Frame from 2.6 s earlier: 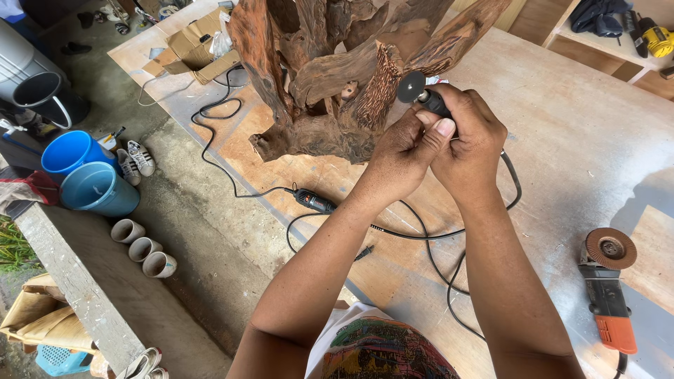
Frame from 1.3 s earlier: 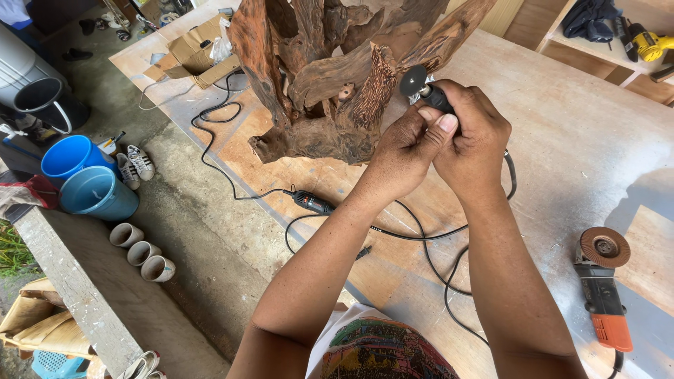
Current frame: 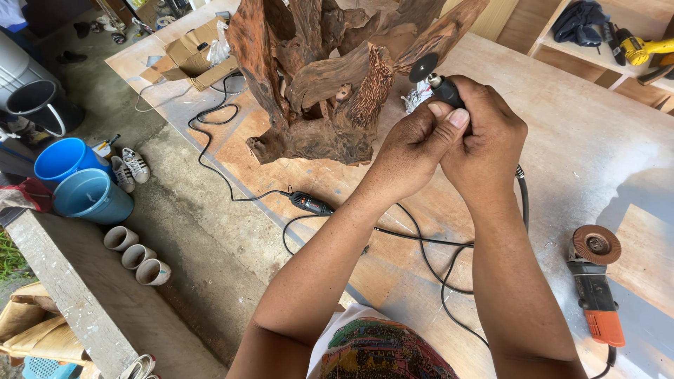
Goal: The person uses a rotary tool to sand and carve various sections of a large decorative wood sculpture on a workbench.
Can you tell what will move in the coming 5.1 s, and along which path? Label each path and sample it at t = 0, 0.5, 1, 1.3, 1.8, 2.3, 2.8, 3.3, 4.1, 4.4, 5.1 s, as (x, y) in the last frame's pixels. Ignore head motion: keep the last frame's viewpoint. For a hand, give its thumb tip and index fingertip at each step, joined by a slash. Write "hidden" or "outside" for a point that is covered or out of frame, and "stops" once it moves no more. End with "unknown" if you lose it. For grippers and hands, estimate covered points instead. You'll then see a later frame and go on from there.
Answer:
black rotary tool handpiece with disc: (448, 92) (473, 97) (479, 75) (476, 76) (468, 79) (468, 79) (457, 86) (485, 162) (480, 146) (487, 135) (462, 106)
left hand: (458, 109)/(470, 112) (487, 119)/(488, 129) (498, 93)/(502, 99) (494, 94)/(501, 95) (488, 98)/(485, 120) (485, 97)/(490, 114) (474, 105)/(469, 127) (384, 147)/(384, 135) (425, 67)/(439, 23) (404, 72)/(419, 37) (491, 110)/(487, 101)
right hand: (434, 94)/(439, 82) (457, 100)/(462, 89) (486, 80)/(473, 66) (487, 81)/(471, 68) (480, 88)/(465, 72) (471, 86)/(463, 74) (463, 98)/(451, 80) (476, 165)/(473, 153) (471, 149)/(472, 134) (481, 138)/(480, 122) (466, 118)/(468, 100)

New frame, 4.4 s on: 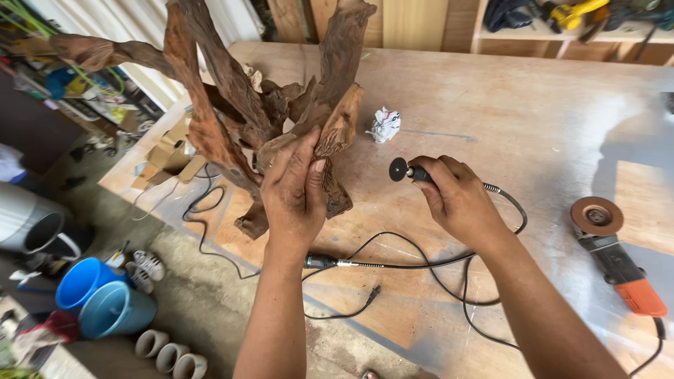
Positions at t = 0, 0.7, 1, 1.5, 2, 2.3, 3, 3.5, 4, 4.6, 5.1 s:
black rotary tool handpiece with disc: (421, 175) (393, 154) (376, 147) (378, 142) (379, 140) (381, 138) (378, 140) (380, 138) (375, 143) (371, 144) (373, 152)
left hand: (318, 159)/(318, 130) (414, 155)/(410, 145) (393, 148)/(391, 138) (395, 145)/(394, 135) (394, 144)/(397, 134) (397, 140)/(400, 131) (394, 142)/(398, 138) (393, 143)/(399, 136) (387, 147)/(395, 143) (384, 147)/(389, 141) (385, 156)/(392, 154)
right hand: (417, 179)/(411, 165) (403, 159)/(397, 146) (390, 150)/(379, 142) (392, 145)/(385, 138) (394, 145)/(385, 137) (404, 142)/(384, 136) (403, 143)/(387, 136) (398, 140)/(387, 135) (391, 145)/(377, 141) (380, 147)/(372, 144) (372, 156)/(374, 151)

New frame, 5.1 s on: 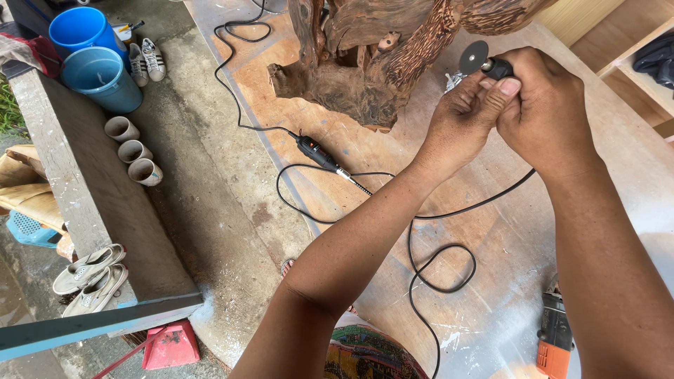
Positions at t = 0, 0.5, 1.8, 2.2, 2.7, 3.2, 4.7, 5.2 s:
black rotary tool handpiece with disc: (499, 69) (498, 63) (502, 58) (500, 64) (496, 59) (508, 63) (528, 60) (572, 40)
left hand: (511, 82)/(515, 88) (509, 75)/(516, 76) (515, 73)/(513, 80) (511, 80)/(517, 71) (509, 73)/(506, 81) (519, 80)/(524, 74) (539, 78)/(547, 73) (581, 62)/(592, 45)
right hand: (493, 75)/(502, 70) (500, 73)/(500, 63) (521, 82)/(512, 63) (512, 84)/(506, 66) (511, 81)/(505, 64) (523, 86)/(513, 65) (551, 87)/(536, 62) (579, 50)/(577, 40)

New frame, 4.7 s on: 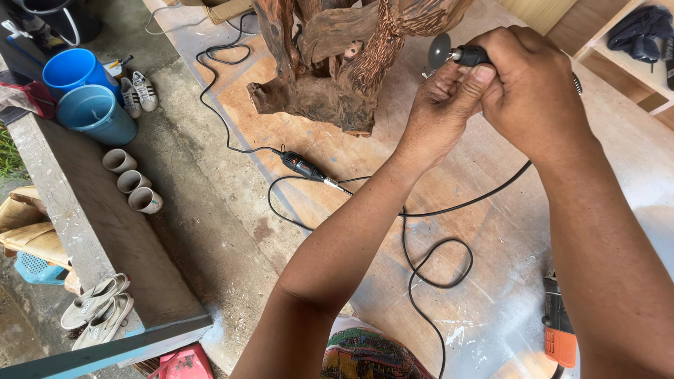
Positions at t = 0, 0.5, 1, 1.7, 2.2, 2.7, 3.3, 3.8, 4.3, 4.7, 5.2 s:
black rotary tool handpiece with disc: (472, 56) (505, 33) (493, 43) (519, 27) (503, 36) (516, 25) (509, 30) (513, 34) (512, 30) (508, 41) (510, 29)
left hand: (484, 71)/(492, 65) (515, 52)/(525, 36) (505, 61)/(514, 43) (527, 49)/(537, 35) (514, 54)/(523, 36) (520, 48)/(531, 26) (515, 51)/(526, 23) (515, 57)/(529, 34) (514, 53)/(525, 26) (509, 62)/(523, 43) (511, 51)/(521, 27)
right hand: (497, 79)/(477, 57) (512, 42)/(508, 32) (514, 67)/(499, 42) (511, 26)/(515, 24) (512, 48)/(504, 32) (517, 33)/(514, 20) (518, 42)/(511, 24) (515, 46)/(515, 29) (514, 45)/(514, 24) (513, 51)/(506, 37) (517, 46)/(510, 23)

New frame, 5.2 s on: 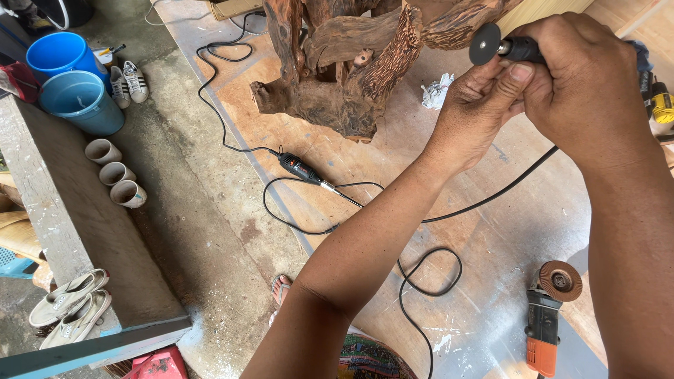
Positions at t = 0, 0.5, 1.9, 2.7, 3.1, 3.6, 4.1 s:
black rotary tool handpiece with disc: (521, 48) (531, 46) (493, 66) (510, 60) (506, 61) (488, 66) (511, 178)
left hand: (521, 69)/(531, 47) (528, 68)/(540, 48) (493, 85)/(502, 70) (504, 81)/(514, 62) (501, 82)/(512, 67) (487, 85)/(497, 73) (376, 97)/(376, 86)
right hand: (528, 65)/(523, 43) (528, 57)/(529, 44) (499, 80)/(494, 64) (509, 75)/(503, 55) (510, 76)/(502, 55) (495, 79)/(489, 63) (499, 172)/(493, 174)

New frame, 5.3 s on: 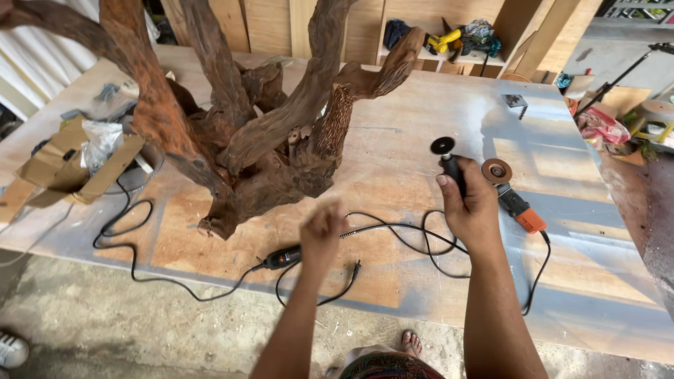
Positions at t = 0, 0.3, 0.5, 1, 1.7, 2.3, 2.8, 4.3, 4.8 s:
black rotary tool handpiece with disc: (452, 169) (432, 169) (433, 157) (439, 97) (423, 72) (412, 82) (419, 78) (408, 86) (396, 91)
left hand: (341, 213)/(342, 204) (357, 270)/(362, 266) (361, 244)/(361, 235) (449, 115)/(436, 106) (440, 73)/(438, 68) (427, 82)/(422, 76) (434, 77)/(433, 73) (419, 88)/(409, 76) (401, 88)/(393, 76)
right hand: (445, 174)/(443, 163) (421, 176)/(422, 161) (426, 164)/(423, 150) (439, 101)/(433, 88) (428, 73)/(419, 69) (425, 83)/(408, 82) (430, 77)/(413, 76) (428, 86)/(407, 82) (414, 84)/(401, 81)

